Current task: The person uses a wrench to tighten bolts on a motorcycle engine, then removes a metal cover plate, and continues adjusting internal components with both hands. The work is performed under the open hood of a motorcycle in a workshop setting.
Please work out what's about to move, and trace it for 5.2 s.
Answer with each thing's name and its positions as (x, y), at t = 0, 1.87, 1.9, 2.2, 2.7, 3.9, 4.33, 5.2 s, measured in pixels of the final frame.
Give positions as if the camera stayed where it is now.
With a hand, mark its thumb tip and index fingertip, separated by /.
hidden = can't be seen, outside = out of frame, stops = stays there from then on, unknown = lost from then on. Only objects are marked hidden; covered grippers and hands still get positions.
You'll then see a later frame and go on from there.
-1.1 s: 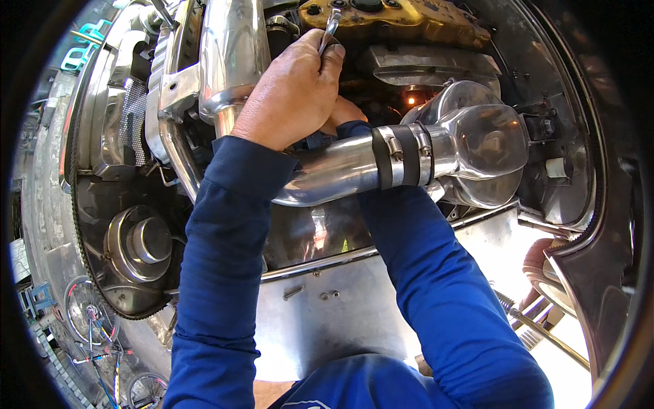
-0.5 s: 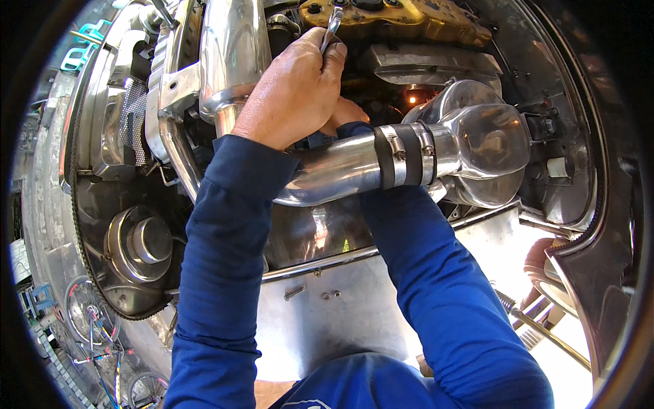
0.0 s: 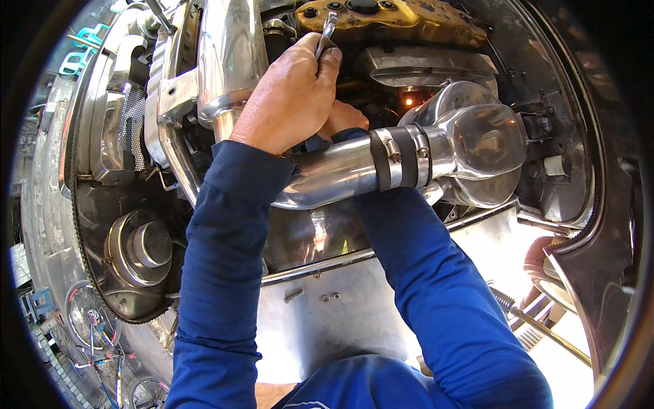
right hand: (305, 117)/(320, 114) (316, 114)/(323, 115) (316, 114)/(323, 115) (321, 108)/(322, 111) (319, 108)/(322, 109) (308, 107)/(321, 111) (314, 109)/(320, 111) (317, 110)/(321, 112)

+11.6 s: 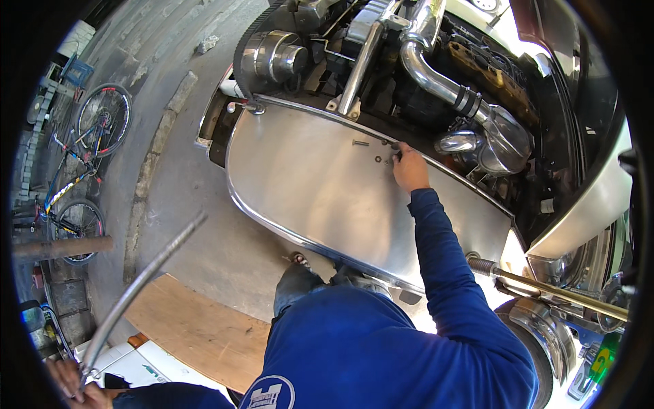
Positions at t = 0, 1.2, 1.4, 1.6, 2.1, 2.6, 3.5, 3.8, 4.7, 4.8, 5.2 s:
silver wrenches: (90, 376) (225, 302) (233, 299) (237, 305) (252, 324) (240, 323) (269, 240) (265, 223) (249, 251) (262, 241) (358, 160)
long metal pry bar: (138, 283) (240, 296) (244, 291) (243, 292) (251, 317) (245, 309) (271, 235) (270, 234) (265, 229) hidden hidden
right hand: (394, 157)/(397, 145) (380, 219)/(379, 214) (340, 274)/(342, 270) (333, 280)/(333, 274) (321, 269)/(321, 264) (311, 272)/(311, 263) (383, 296)/(386, 295) (383, 299)/(387, 298) (356, 290)/(358, 286) (357, 273)/(359, 266) (398, 215)/(401, 211)

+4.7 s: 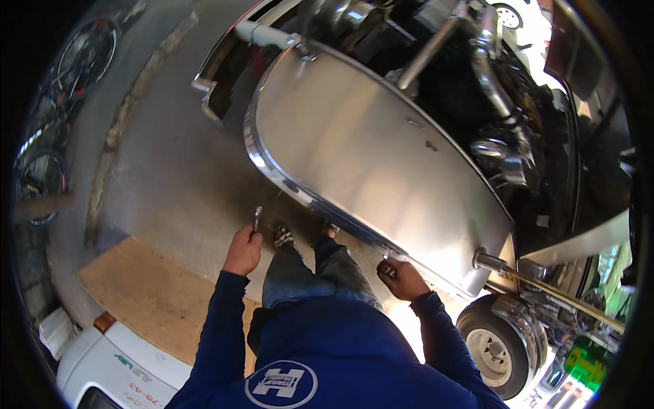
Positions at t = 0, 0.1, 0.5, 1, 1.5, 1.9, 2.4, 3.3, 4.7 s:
silver wrenches: (256, 220) (289, 212) (410, 140) (409, 143) stops
left hand: (257, 232)/(259, 222) (286, 226)/(290, 209) (401, 139)/(403, 135) (402, 147)/(405, 139) (455, 105)/(449, 107) (447, 85)/(441, 84) (439, 82)/(433, 81) (444, 81)/(438, 80) (448, 78)/(440, 80)
right hand: (382, 274)/(381, 269) (394, 257)/(394, 250) (440, 204)/(441, 200) (449, 181)/(450, 177) (456, 112)/(465, 103) (448, 93)/(456, 90) (460, 95)/(458, 97) stops

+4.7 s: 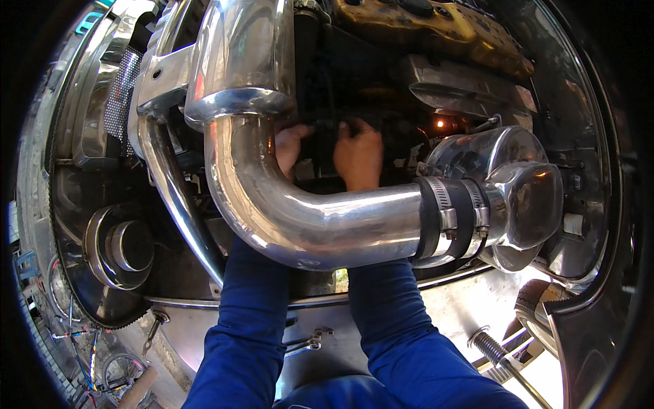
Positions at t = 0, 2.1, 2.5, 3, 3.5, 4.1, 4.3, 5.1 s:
left hand: (305, 116)/(304, 116) outside outside outside outside (279, 373)/(272, 364) (293, 349)/(291, 344) (296, 288)/(290, 286)
right hand: (342, 124)/(343, 122) (399, 320)/(403, 308) (399, 310)/(405, 296) (392, 320)/(403, 307) (384, 326)/(398, 313) (330, 391)/(326, 384) (331, 385)/(330, 376) (360, 356)/(363, 347)

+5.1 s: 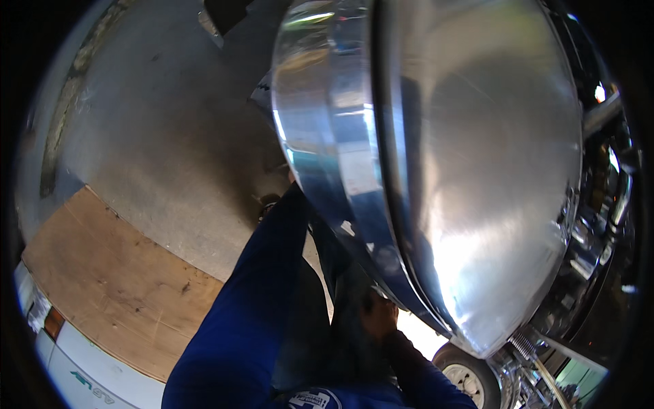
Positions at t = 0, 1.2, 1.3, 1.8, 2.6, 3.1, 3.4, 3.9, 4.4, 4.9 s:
long metal pry bar: hidden hidden hidden hidden (623, 173) (598, 138) (592, 137) (593, 142) stops

